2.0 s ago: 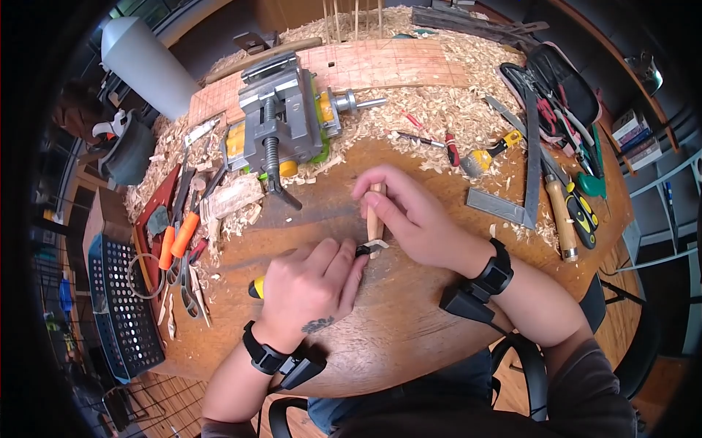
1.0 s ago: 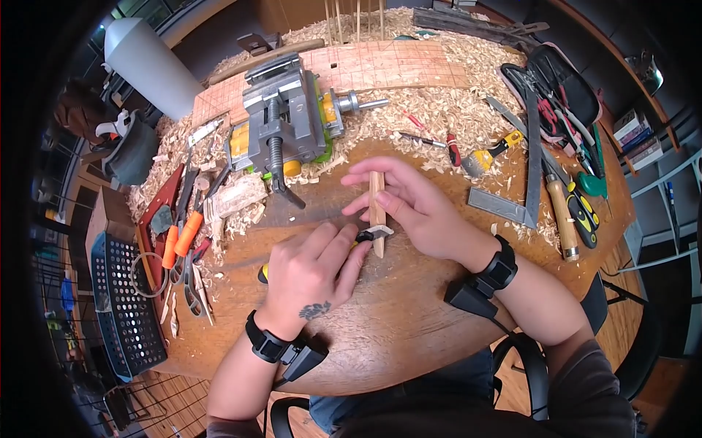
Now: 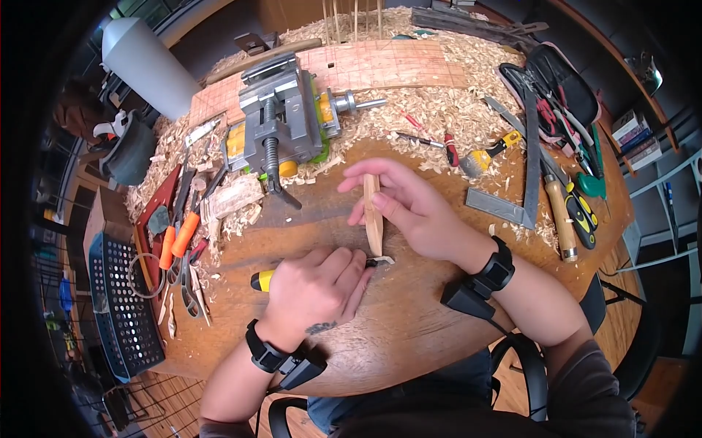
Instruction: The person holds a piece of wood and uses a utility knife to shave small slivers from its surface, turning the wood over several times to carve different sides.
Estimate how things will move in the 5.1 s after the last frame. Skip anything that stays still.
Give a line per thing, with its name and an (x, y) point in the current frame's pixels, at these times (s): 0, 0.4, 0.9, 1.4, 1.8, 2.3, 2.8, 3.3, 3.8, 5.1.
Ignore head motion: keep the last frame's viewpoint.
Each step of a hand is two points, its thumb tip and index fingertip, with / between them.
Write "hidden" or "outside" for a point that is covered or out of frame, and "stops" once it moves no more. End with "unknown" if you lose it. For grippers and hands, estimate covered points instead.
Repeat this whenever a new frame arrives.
yellow and black utility knife: (367, 263) (363, 246) (368, 262) (360, 245) (366, 263) (363, 261) (357, 253) (356, 235) (362, 257) (366, 258)
left hand: (363, 269)/(358, 255) (360, 254)/(352, 241) (363, 271)/(360, 256) (357, 253)/(349, 240) (357, 270)/(355, 255) (358, 268)/(353, 255) (354, 261)/(347, 248) (354, 244)/(346, 230) (358, 265)/(352, 252) (361, 266)/(355, 252)

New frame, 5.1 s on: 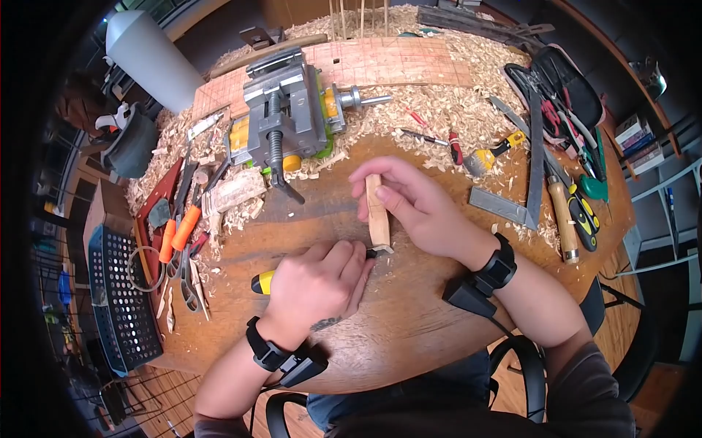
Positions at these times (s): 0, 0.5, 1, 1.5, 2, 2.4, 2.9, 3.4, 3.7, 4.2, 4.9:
yellow and black utility knife: (369, 254) (373, 258) (371, 260) (370, 261) (369, 259) (368, 261) (367, 261) (354, 241) (363, 252) (367, 262) (366, 264)
left hand: (363, 262)/(357, 248) (367, 266)/(362, 253) (363, 267)/(359, 253) (364, 267)/(358, 255) (360, 267)/(357, 254) (360, 268)/(356, 256) (360, 269)/(357, 256) (352, 252)/(345, 240) (357, 259)/(350, 248) (358, 268)/(354, 256) (358, 269)/(354, 256)
right hand: (374, 193)/(351, 180) (370, 196)/(349, 183) (369, 198)/(350, 185) (366, 200)/(350, 189) stops

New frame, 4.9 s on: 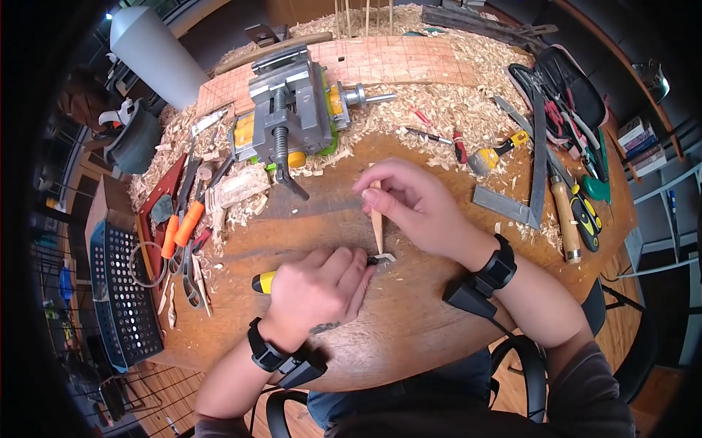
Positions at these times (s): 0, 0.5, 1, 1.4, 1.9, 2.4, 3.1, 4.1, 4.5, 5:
small tapered piece of wood: (376, 219) (378, 214) (386, 189) (363, 213) (406, 177) (393, 163) (373, 194) (360, 213) (365, 212) (379, 222)
yellow and black utility knife: (370, 261) (373, 258) (339, 221) (336, 222) (329, 232) (310, 221) (305, 227) (331, 249) (336, 254) (330, 251)
left hand: (362, 266)/(358, 253) (364, 262)/(360, 248) (340, 230)/(330, 221) (335, 231)/(328, 223) (330, 241)/(327, 219) (312, 235)/(304, 210) (306, 243)/(294, 226) (337, 261)/(320, 236) (342, 268)/(326, 238) (337, 261)/(319, 233)
right hand: (366, 197)/(356, 189) (368, 192)/(357, 184) (388, 174)/(389, 155) (376, 197)/(377, 184) (411, 160)/(415, 141) (408, 158)/(423, 117) (377, 214)/(363, 182) (367, 228)/(356, 225) (361, 246)/(351, 224) (355, 239)/(353, 235)

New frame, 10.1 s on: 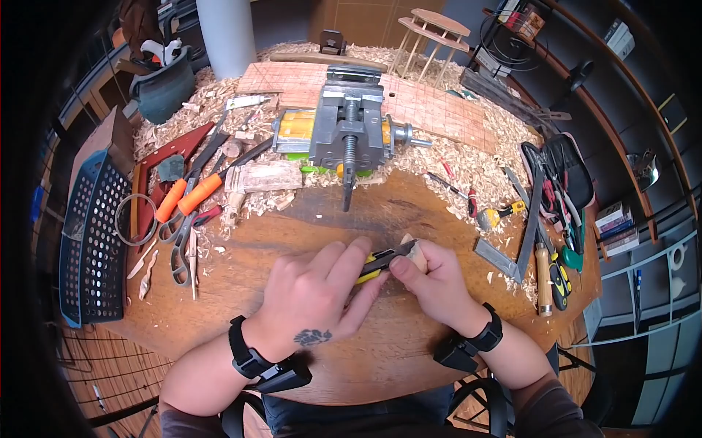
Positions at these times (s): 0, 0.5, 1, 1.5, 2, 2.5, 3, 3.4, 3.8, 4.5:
small tapered piece of wood: (417, 256) (405, 243) (403, 244) (408, 247) (411, 251) (407, 245) (404, 244) (410, 249) (411, 263) (400, 244)
right hand: (386, 267)/(383, 266) (396, 267)/(379, 260) (399, 268)/(378, 263) (394, 269)/(381, 273) (394, 273)/(381, 273) (395, 271)/(379, 263) (397, 270)/(378, 259) (392, 274)/(381, 273) (386, 280)/(378, 268) (400, 267)/(374, 246)

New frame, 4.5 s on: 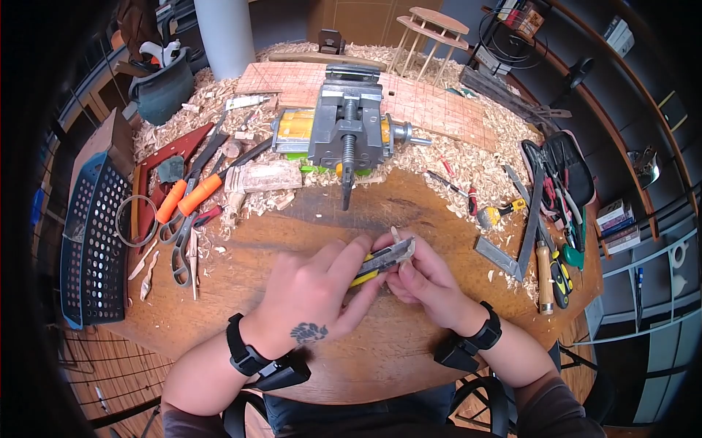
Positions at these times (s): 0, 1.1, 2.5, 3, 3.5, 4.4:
small tapered piece of wood: (399, 243) (402, 243) (405, 242) (413, 250) (412, 249) (415, 254)
right hand: (400, 265)/(373, 245) (389, 263)/(381, 257) (389, 261)/(383, 243) (388, 260)/(391, 256) (388, 259)/(386, 252) (390, 263)/(384, 256)

